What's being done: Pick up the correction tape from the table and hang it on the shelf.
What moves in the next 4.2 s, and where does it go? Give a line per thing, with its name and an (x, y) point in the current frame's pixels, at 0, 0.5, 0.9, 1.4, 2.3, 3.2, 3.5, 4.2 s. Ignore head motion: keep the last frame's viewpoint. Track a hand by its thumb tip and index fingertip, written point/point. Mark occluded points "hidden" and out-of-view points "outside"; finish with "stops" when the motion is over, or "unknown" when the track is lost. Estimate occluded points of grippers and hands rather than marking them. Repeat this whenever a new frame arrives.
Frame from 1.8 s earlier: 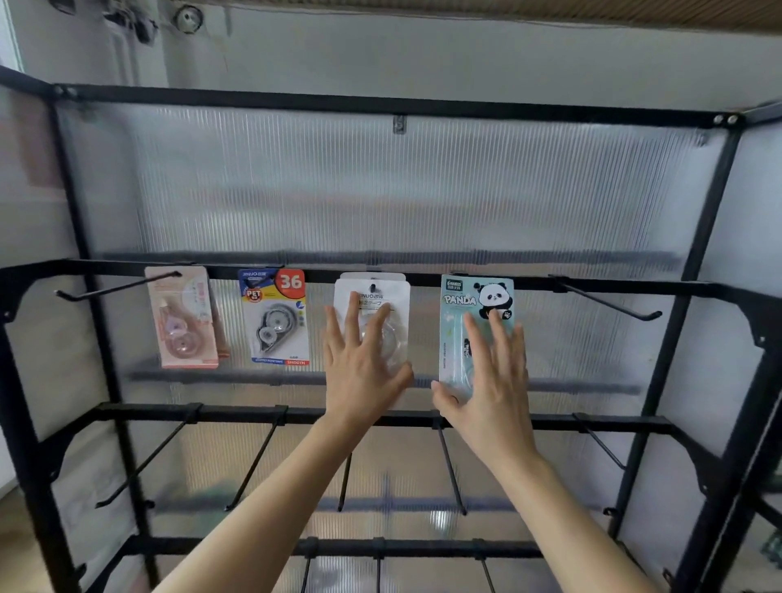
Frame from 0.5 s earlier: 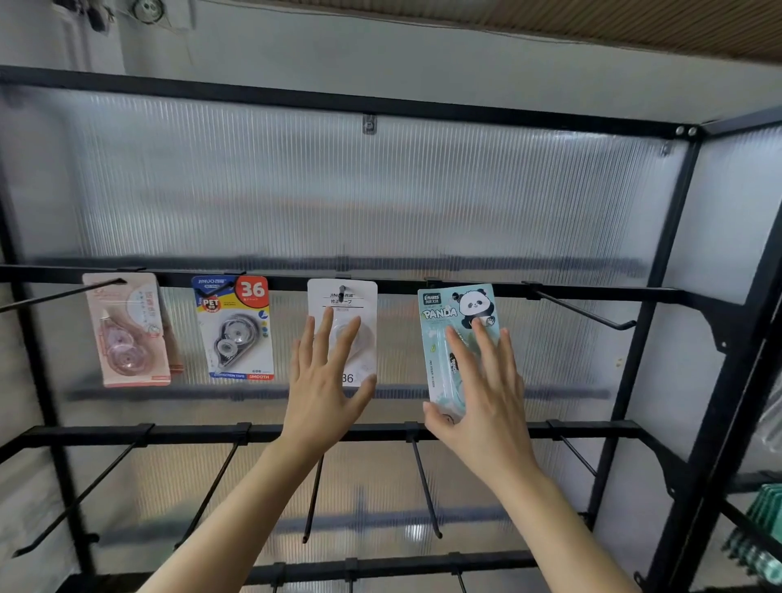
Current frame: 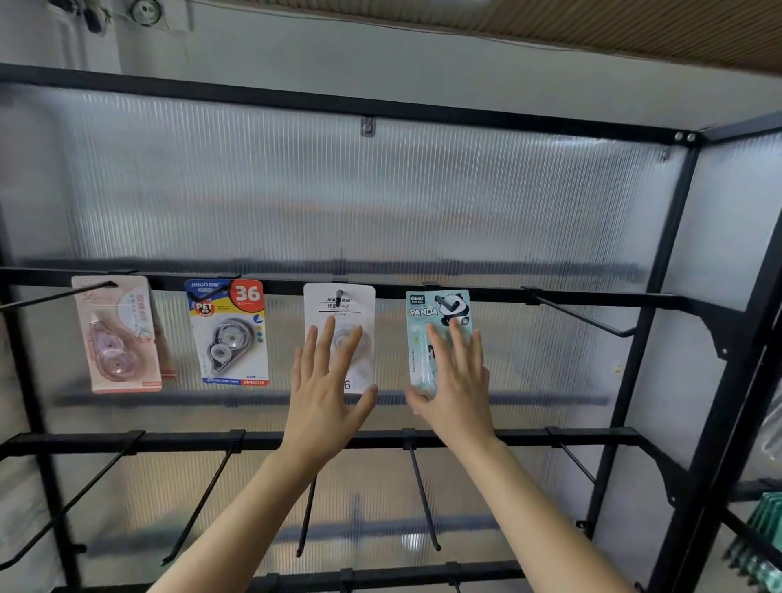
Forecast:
left hand: (376, 383)/(356, 324) (370, 395)/(349, 337) (360, 483)/(335, 407) outside unknown
right hand: (403, 387)/(429, 322) (414, 375)/(449, 315) (400, 494)/(420, 418) outside unknown

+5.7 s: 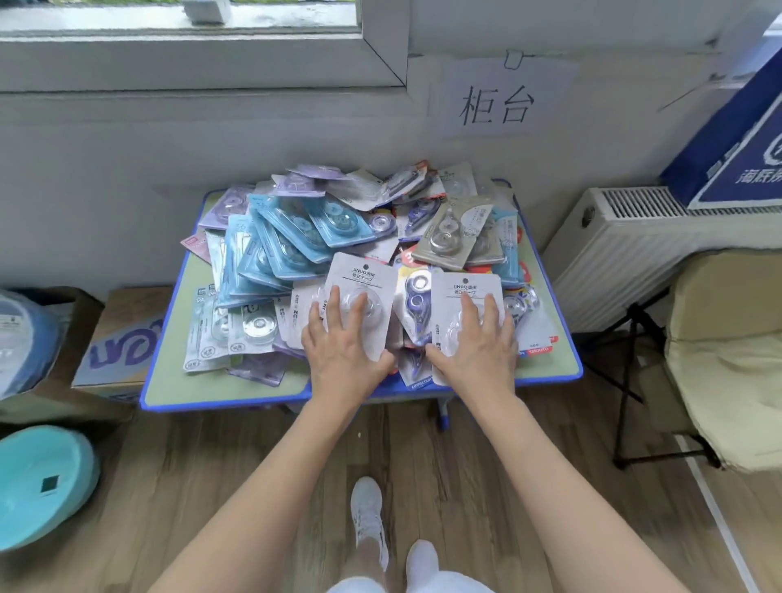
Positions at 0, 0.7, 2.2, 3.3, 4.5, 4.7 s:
white correction tape pack: (359, 304) (514, 434) hidden hidden hidden hidden
white correction tape pack: (468, 324) (606, 547) hidden hidden hidden hidden
left hand: (394, 348)/(361, 298) (514, 505)/(521, 425) unknown
right hand: (427, 339)/(470, 288) (550, 529)/(643, 515) unknown

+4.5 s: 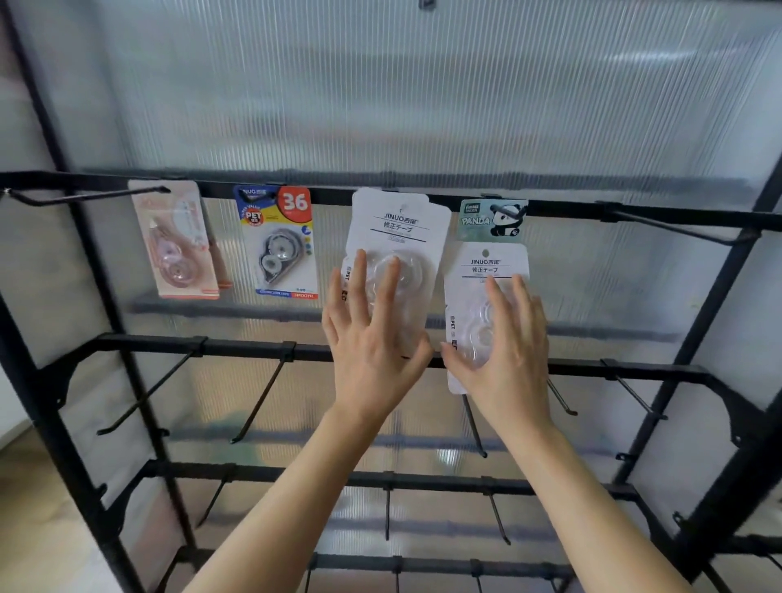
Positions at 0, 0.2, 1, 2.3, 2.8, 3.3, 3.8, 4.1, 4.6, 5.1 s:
white correction tape pack: (391, 271) (387, 261) (386, 254) hidden hidden hidden hidden hidden hidden hidden
white correction tape pack: (486, 317) (487, 311) (487, 311) (399, 272) (392, 255) (388, 262) (388, 262) (388, 262) hidden hidden
left hand: (425, 332)/(390, 259) (422, 323)/(382, 252) (425, 311)/(394, 243) (325, 308)/(289, 258) (324, 313)/(290, 261) (341, 366)/(313, 311) outside/(343, 500) outside unknown
right hand: (441, 347)/(488, 284) (443, 340)/(490, 278) (445, 329)/(491, 276) (357, 307)/(398, 238) (352, 292)/(388, 229) (377, 346)/(406, 282) (452, 589)/(469, 500) outside unknown

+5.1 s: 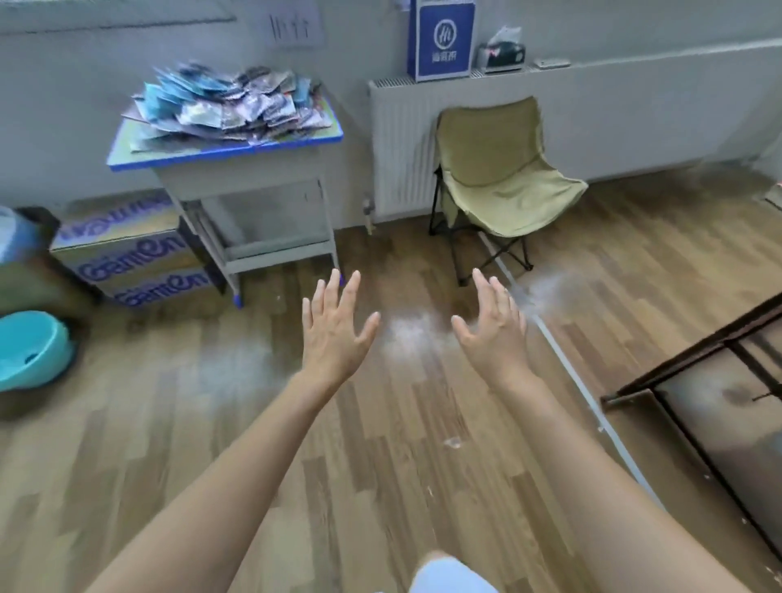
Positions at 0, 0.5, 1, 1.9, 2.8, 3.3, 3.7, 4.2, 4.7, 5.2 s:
purple correction tape pack: hidden hidden hidden (190, 41) (191, 70) (194, 67) (189, 58) (181, 59) (173, 76) (220, 109)
blue and red correction tape pack: hidden hidden hidden (237, 42) (250, 69) (251, 72) (249, 64) (233, 56) (225, 81) (264, 119)
left hand: (372, 307)/(352, 266) (255, 185)/(230, 157) (202, 111)/(179, 90) (200, 51)/(183, 38) (224, 71)/(208, 70) (216, 72)/(203, 66) (211, 68)/(198, 56) (202, 75)/(190, 55) (186, 88)/(187, 81) (226, 126)/(234, 117)
right hand: (456, 314)/(478, 268) (317, 172)/(327, 135) (254, 100)/(261, 71) (238, 45)/(245, 29) (228, 76)/(245, 71) (233, 87)/(246, 70) (229, 78)/(243, 58) (219, 74)/(231, 47) (209, 100)/(227, 72) (242, 137)/(270, 110)

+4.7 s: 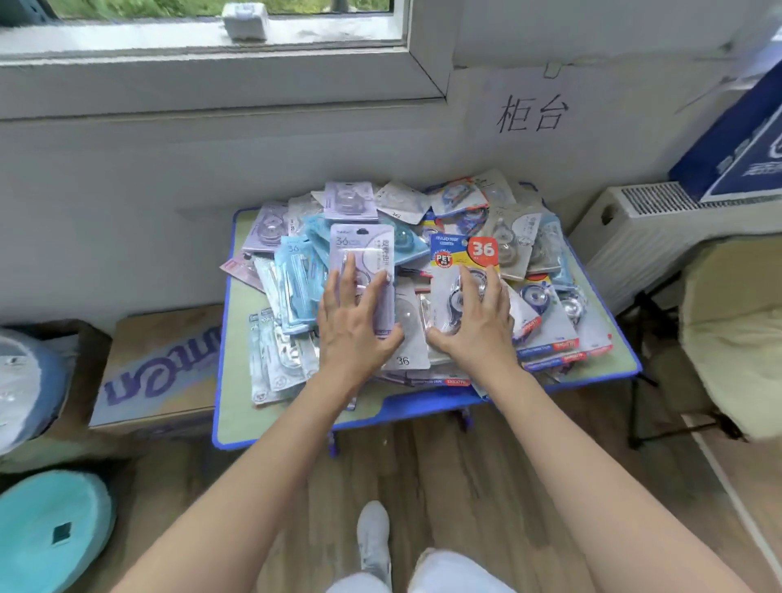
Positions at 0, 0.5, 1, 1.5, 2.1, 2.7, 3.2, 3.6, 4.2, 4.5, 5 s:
purple correction tape pack: (363, 278) (490, 410) outside outside hidden hidden hidden hidden hidden hidden hidden
blue and red correction tape pack: (464, 287) (602, 461) outside hidden hidden hidden hidden hidden hidden hidden hidden
left hand: (399, 323)/(381, 275) (519, 483)/(506, 410) outside outside unknown
right hand: (427, 327)/(466, 262) (541, 490)/(611, 432) outside unknown

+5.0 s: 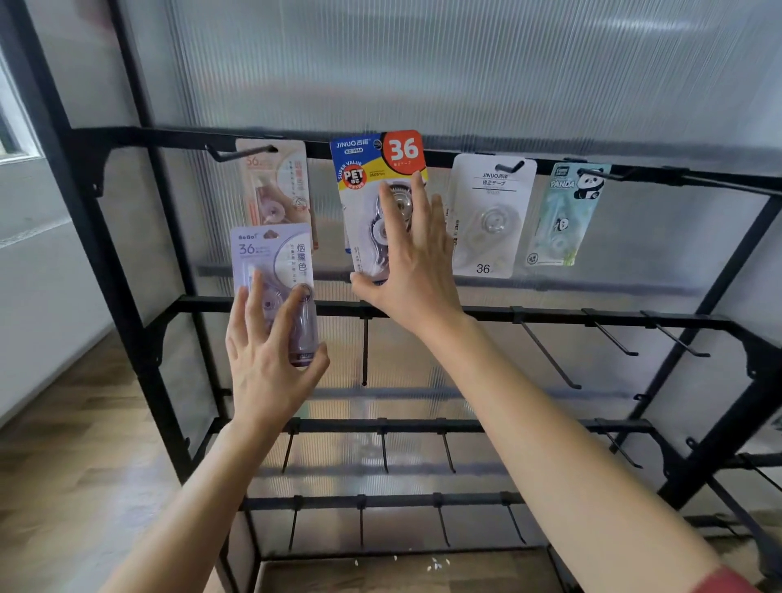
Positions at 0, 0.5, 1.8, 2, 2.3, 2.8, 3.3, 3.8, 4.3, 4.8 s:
purple correction tape pack: (274, 295) (275, 289) (625, 321) (703, 325) (762, 325) outside (753, 248) (673, 225) stops
left hand: (321, 342)/(300, 287) (320, 334)/(298, 281) (631, 373)/(598, 299) (698, 379)/(655, 302) (741, 385)/(710, 312) (618, 353)/(597, 309) (607, 355)/(582, 322) (601, 355)/(566, 326) (600, 345)/(582, 304) (569, 489)/(537, 433)
right hand: (350, 272)/(384, 184) (354, 266)/(386, 191) (670, 325)/(666, 298) (682, 322)/(683, 305) (706, 322)/(710, 308) outside (740, 247)/(728, 244) (667, 227)/(666, 243) (683, 315)/(685, 290) (589, 468)/(587, 407)

